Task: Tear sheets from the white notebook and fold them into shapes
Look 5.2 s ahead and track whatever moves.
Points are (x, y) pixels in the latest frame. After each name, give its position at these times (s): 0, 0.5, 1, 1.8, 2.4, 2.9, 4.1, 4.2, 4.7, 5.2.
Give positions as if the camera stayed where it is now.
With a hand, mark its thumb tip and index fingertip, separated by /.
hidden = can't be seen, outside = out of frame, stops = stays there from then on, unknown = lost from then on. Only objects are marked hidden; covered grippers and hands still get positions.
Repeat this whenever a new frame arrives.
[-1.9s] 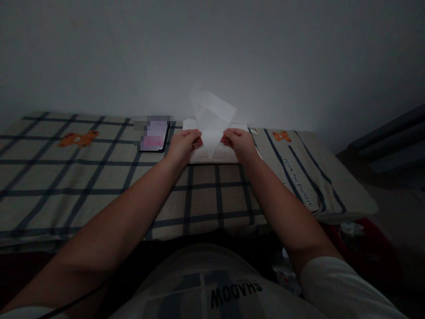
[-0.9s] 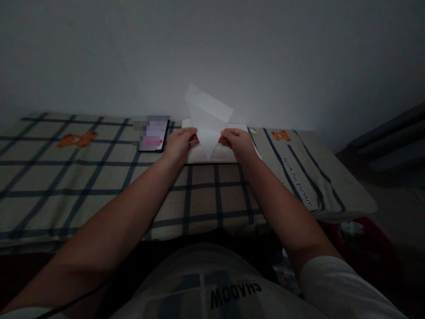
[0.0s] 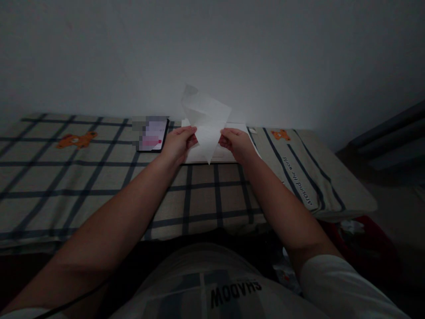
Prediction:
folded white paper sheet: (208, 121) (208, 122) (206, 125) (206, 128) (204, 130) (210, 129) (218, 117) (221, 118) (224, 120) (222, 121)
left hand: (197, 128)/(194, 130) (197, 128)/(193, 130) (192, 125)/(191, 129) (187, 125)/(186, 128) (185, 119)/(180, 124) (185, 115)/(182, 127) (199, 124)/(194, 129) (201, 128)/(195, 133) (207, 133)/(200, 136) (212, 140)/(205, 145)
right hand: (219, 130)/(221, 133) (220, 132)/(221, 132) (218, 132)/(220, 132) (218, 134)/(219, 135) (217, 138)/(218, 139) (226, 132)/(227, 134) (232, 112)/(239, 125) (233, 113)/(240, 125) (231, 117)/(241, 127) (233, 114)/(234, 122)

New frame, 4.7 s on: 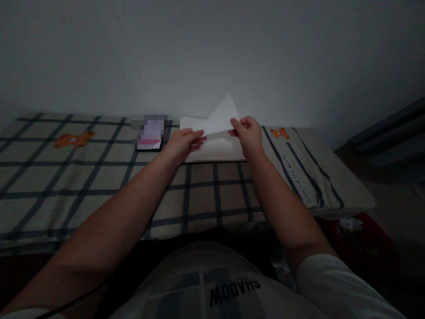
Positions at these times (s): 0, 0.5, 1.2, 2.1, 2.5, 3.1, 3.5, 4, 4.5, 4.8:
folded white paper sheet: (222, 119) (221, 120) (209, 120) (199, 115) (198, 115) (201, 117) (201, 118) (202, 118) (204, 119) (206, 119)
left hand: (206, 131)/(198, 135) (211, 139)/(204, 144) (211, 141)/(201, 143) (204, 134)/(196, 137) (203, 132)/(195, 134) (206, 135)/(198, 138) (205, 134)/(198, 138) (206, 134)/(199, 138) (207, 135)/(200, 140) (208, 135)/(201, 141)
right hand: (229, 116)/(240, 125) (231, 112)/(232, 120) (212, 131)/(218, 138) (205, 144)/(209, 149) (206, 146)/(208, 150) (207, 141)/(210, 146) (207, 141)/(210, 146) (207, 141)/(211, 146) (209, 137)/(213, 141) (210, 135)/(215, 138)

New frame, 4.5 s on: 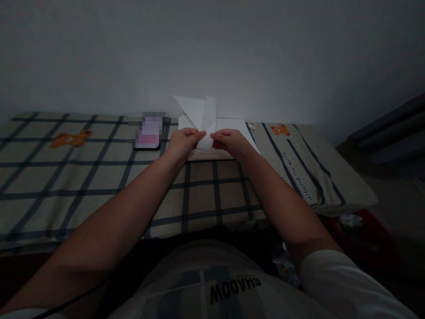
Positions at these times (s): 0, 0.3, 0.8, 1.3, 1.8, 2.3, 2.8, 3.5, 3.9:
folded white paper sheet: (203, 116) (204, 116) (205, 117) (206, 114) (206, 114) (207, 115) (207, 116) (209, 120) (211, 121)
right hand: (207, 134)/(212, 139) (209, 133)/(214, 136) (211, 128)/(216, 132) (212, 128)/(217, 132) (213, 126)/(218, 130) (215, 123)/(220, 127) (218, 119)/(223, 124) (225, 116)/(229, 122) (226, 115)/(230, 122)

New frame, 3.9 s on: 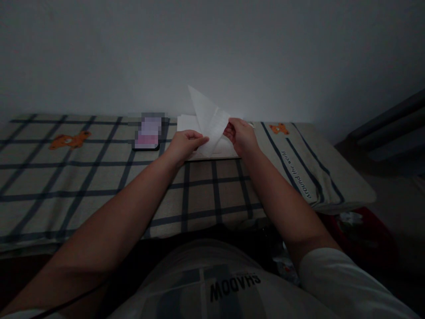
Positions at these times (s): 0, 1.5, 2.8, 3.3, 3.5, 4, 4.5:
folded white paper sheet: (210, 121) (202, 112) (205, 124) (207, 132) (209, 133) (211, 148) (212, 150)
left hand: (209, 139)/(201, 141) (203, 132)/(197, 136) (203, 129)/(196, 137) (201, 129)/(193, 134) (202, 130)/(195, 134) (203, 135)/(200, 120) (207, 136)/(201, 145)
right hand: (225, 114)/(229, 121) (207, 139)/(211, 139) (217, 127)/(219, 129) (215, 126)/(221, 130) (217, 124)/(221, 125) (212, 132)/(214, 139) (211, 133)/(211, 136)

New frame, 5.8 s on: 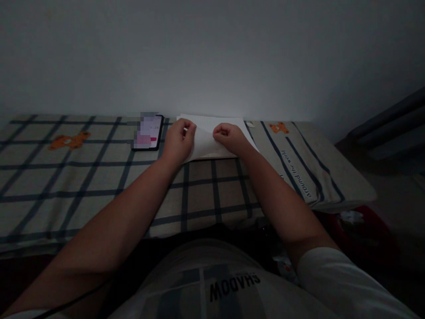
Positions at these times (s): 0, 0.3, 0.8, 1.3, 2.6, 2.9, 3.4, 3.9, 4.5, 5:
folded white paper sheet: (204, 144) (203, 148) (203, 142) (201, 154) (200, 155) (204, 149) (201, 154) (200, 158) (202, 157) (203, 156)
left hand: (194, 127)/(194, 131) (202, 134)/(197, 136) (196, 129)/(192, 134) (205, 140)/(205, 133) (205, 142)/(204, 145) (202, 138)/(201, 141) (206, 142)/(203, 144) (203, 143)/(201, 145) (201, 140)/(199, 142) (200, 141)/(199, 142)

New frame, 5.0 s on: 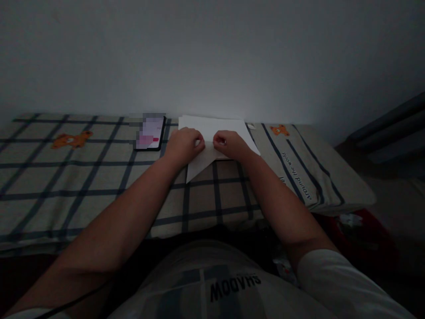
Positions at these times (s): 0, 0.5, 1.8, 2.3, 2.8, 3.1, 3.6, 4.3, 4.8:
left hand: (202, 142)/(200, 143) (194, 135)/(193, 139) (207, 139)/(206, 143) stops
right hand: (215, 143)/(215, 146) (220, 139)/(221, 141) (208, 139)/(207, 135) (208, 140)/(208, 141) (211, 134)/(212, 141) (210, 135)/(212, 141) (213, 128)/(217, 137) (214, 127)/(216, 135) (210, 136)/(223, 142)

